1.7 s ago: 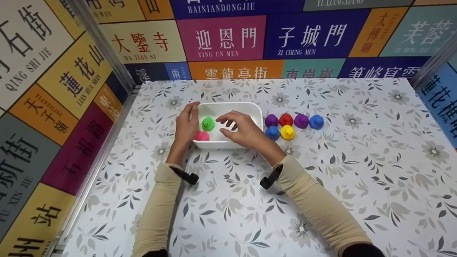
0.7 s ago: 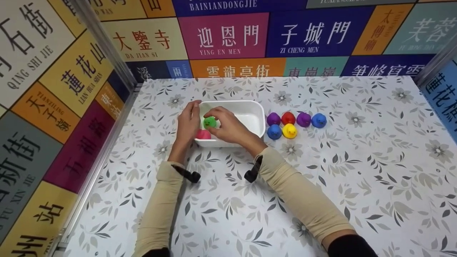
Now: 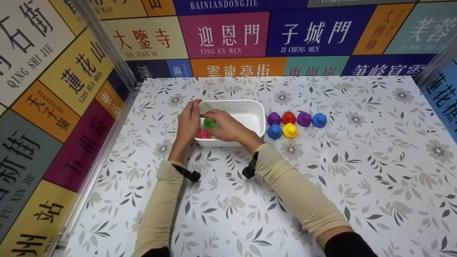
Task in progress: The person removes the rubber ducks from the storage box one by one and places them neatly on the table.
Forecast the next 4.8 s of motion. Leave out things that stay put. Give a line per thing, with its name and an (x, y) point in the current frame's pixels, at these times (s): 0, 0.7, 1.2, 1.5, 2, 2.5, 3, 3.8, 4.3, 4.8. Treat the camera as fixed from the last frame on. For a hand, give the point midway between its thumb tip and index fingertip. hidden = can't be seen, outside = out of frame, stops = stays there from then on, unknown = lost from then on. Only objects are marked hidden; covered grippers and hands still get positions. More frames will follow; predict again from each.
green rubber duck: (210, 124) (211, 124) (214, 108) (224, 103) (237, 98) (250, 102) (257, 107) (270, 111) (278, 115) (286, 118)
right hand: (207, 119) (217, 119) (220, 105) (229, 99) (242, 95) (256, 99) (263, 104) (274, 112) (283, 115) (292, 117)

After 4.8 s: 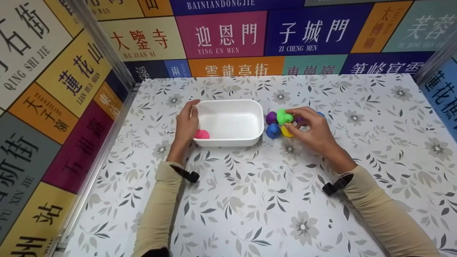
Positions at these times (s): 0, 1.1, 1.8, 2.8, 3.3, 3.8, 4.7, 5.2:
green rubber duck: (284, 117) (300, 123) (302, 129) stops
right hand: (291, 117) (306, 121) (306, 126) (307, 128) (306, 128) (305, 126) (287, 121) (268, 119)

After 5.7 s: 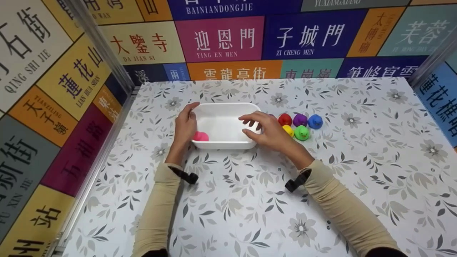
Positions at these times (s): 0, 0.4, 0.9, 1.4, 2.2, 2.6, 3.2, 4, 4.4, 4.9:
pink rubber duck: (201, 137) (201, 137) (201, 137) (201, 137) (201, 137) (200, 136) (201, 135) (207, 135) (212, 132) (220, 129)
right hand: (246, 123) (232, 125) (220, 126) (209, 129) (199, 132) (199, 133) (201, 132) (209, 128) (213, 124) (223, 122)

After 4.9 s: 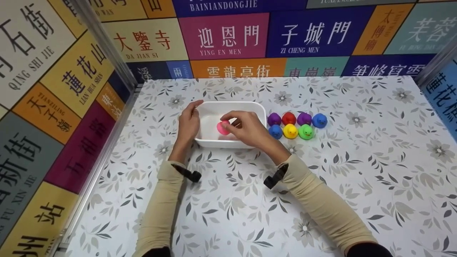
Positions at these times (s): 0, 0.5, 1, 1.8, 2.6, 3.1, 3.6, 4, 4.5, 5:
pink rubber duck: (224, 128) (232, 124) (242, 126) (256, 128) (280, 123) (291, 121) (302, 119) (312, 121) (320, 125) (327, 131)
right hand: (226, 120) (235, 116) (246, 118) (262, 123) (285, 119) (297, 119) (307, 117) (318, 119) (326, 123) (330, 128)

